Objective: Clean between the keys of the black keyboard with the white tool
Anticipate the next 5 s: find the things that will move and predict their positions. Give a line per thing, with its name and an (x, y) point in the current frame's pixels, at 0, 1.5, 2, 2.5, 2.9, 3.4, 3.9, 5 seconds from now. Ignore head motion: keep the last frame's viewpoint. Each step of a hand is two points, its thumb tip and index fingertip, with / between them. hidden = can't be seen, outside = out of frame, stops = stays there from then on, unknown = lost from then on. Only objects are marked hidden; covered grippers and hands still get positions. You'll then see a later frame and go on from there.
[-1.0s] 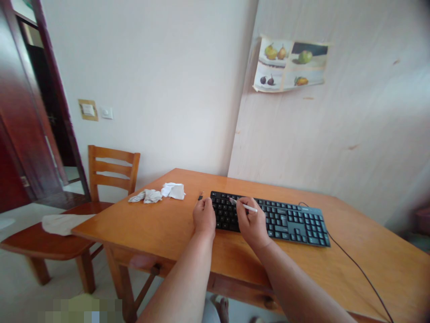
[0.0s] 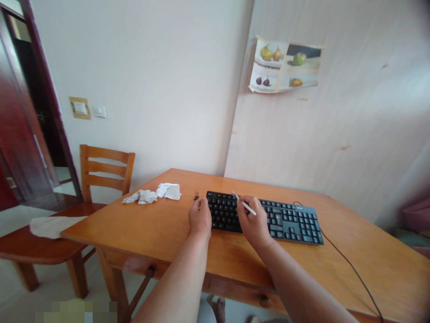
small white cleaning brush: (245, 205) (230, 211) (244, 210) (237, 210) (245, 194) (229, 184) (235, 187) (251, 189)
right hand: (241, 204)/(240, 205) (230, 212)/(223, 210) (243, 209)/(239, 209) (237, 211)/(232, 210) (239, 193)/(239, 197) (223, 186)/(225, 189) (231, 187)/(233, 191) (247, 189)/(247, 193)

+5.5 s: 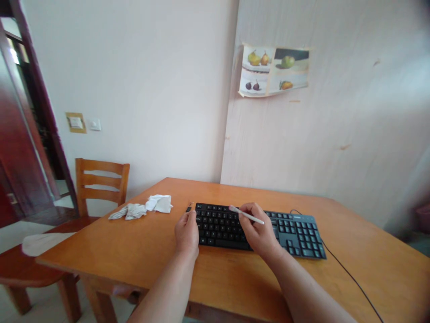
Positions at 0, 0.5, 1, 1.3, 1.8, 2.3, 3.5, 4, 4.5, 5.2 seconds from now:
small white cleaning brush: (247, 215) (247, 217) (243, 217) (244, 217) (237, 221) (238, 219) (249, 216) (245, 217) (250, 216) (253, 206)
right hand: (243, 216)/(242, 217) (242, 217)/(239, 217) (239, 218)/(237, 219) (240, 216)/(238, 218) (233, 222)/(229, 221) (235, 222)/(230, 220) (243, 216)/(241, 218) (241, 218)/(239, 219) (245, 215)/(243, 218) (250, 208)/(246, 206)

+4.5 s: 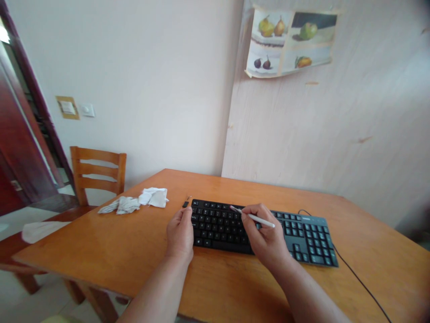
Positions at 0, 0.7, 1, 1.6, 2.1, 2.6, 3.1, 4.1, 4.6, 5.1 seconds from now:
small white cleaning brush: (253, 217) (255, 204) (255, 203) (255, 203) (269, 205) (270, 203) (257, 214) (254, 221) stops
left hand: (191, 208)/(195, 214) (187, 205)/(195, 208) (191, 204)/(195, 211) (219, 198)/(214, 210) (220, 200)/(215, 211) (225, 197)/(219, 204) (227, 200)/(219, 208) stops
right hand: (246, 216)/(244, 219) (252, 206)/(248, 203) (253, 205)/(249, 204) (252, 204)/(248, 201) (265, 202)/(258, 194) (264, 202)/(258, 197) (251, 212)/(249, 214) (247, 217)/(246, 220) stops

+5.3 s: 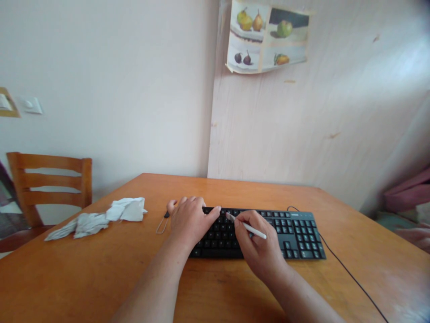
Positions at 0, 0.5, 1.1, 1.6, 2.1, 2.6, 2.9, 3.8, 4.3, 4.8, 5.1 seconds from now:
small white cleaning brush: (246, 226) (256, 218) (252, 219) (253, 220) (253, 220) (245, 221) (252, 220) (247, 218) (254, 215) (268, 205) (274, 214)
right hand: (238, 223)/(237, 227) (246, 213)/(247, 218) (244, 216)/(244, 222) (244, 217)/(244, 223) (245, 216)/(246, 224) (241, 221)/(239, 223) (246, 220)/(243, 223) (241, 218)/(239, 219) (248, 212)/(248, 218) (258, 204)/(256, 204) (262, 211)/(264, 213)

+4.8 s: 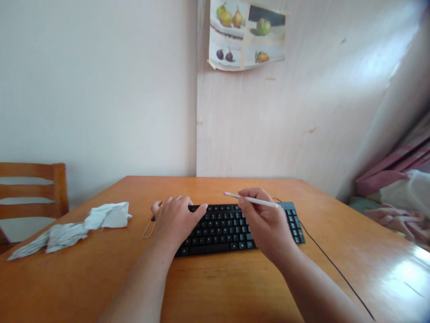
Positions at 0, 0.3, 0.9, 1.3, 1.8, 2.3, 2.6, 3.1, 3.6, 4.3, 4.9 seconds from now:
small white cleaning brush: (251, 199) (257, 208) (240, 222) (241, 224) (245, 226) (243, 223) (242, 223) (244, 223) (229, 222) (241, 223) (241, 223)
right hand: (242, 199)/(240, 199) (246, 205)/(248, 208) (235, 221)/(233, 222) (236, 223)/(234, 225) (239, 223)/(237, 224) (238, 222)/(234, 222) (237, 222)/(235, 222) (238, 222)/(234, 221) (229, 227)/(219, 216) (237, 227)/(230, 218) (238, 224)/(230, 219)

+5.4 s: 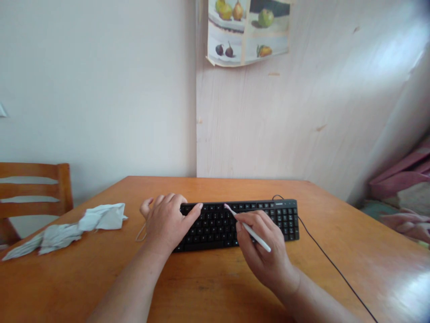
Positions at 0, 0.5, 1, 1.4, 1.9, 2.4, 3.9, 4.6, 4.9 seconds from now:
small white cleaning brush: (247, 228) (240, 229) (244, 230) (242, 227) (251, 221) (249, 221) (264, 216) (267, 210) (263, 211)
right hand: (242, 229)/(235, 223) (238, 233)/(229, 225) (239, 232)/(231, 227) (238, 232)/(230, 224) (245, 221)/(240, 215) (244, 223)/(239, 222) (255, 215)/(250, 215) (258, 208)/(255, 210) (257, 209)/(254, 213)

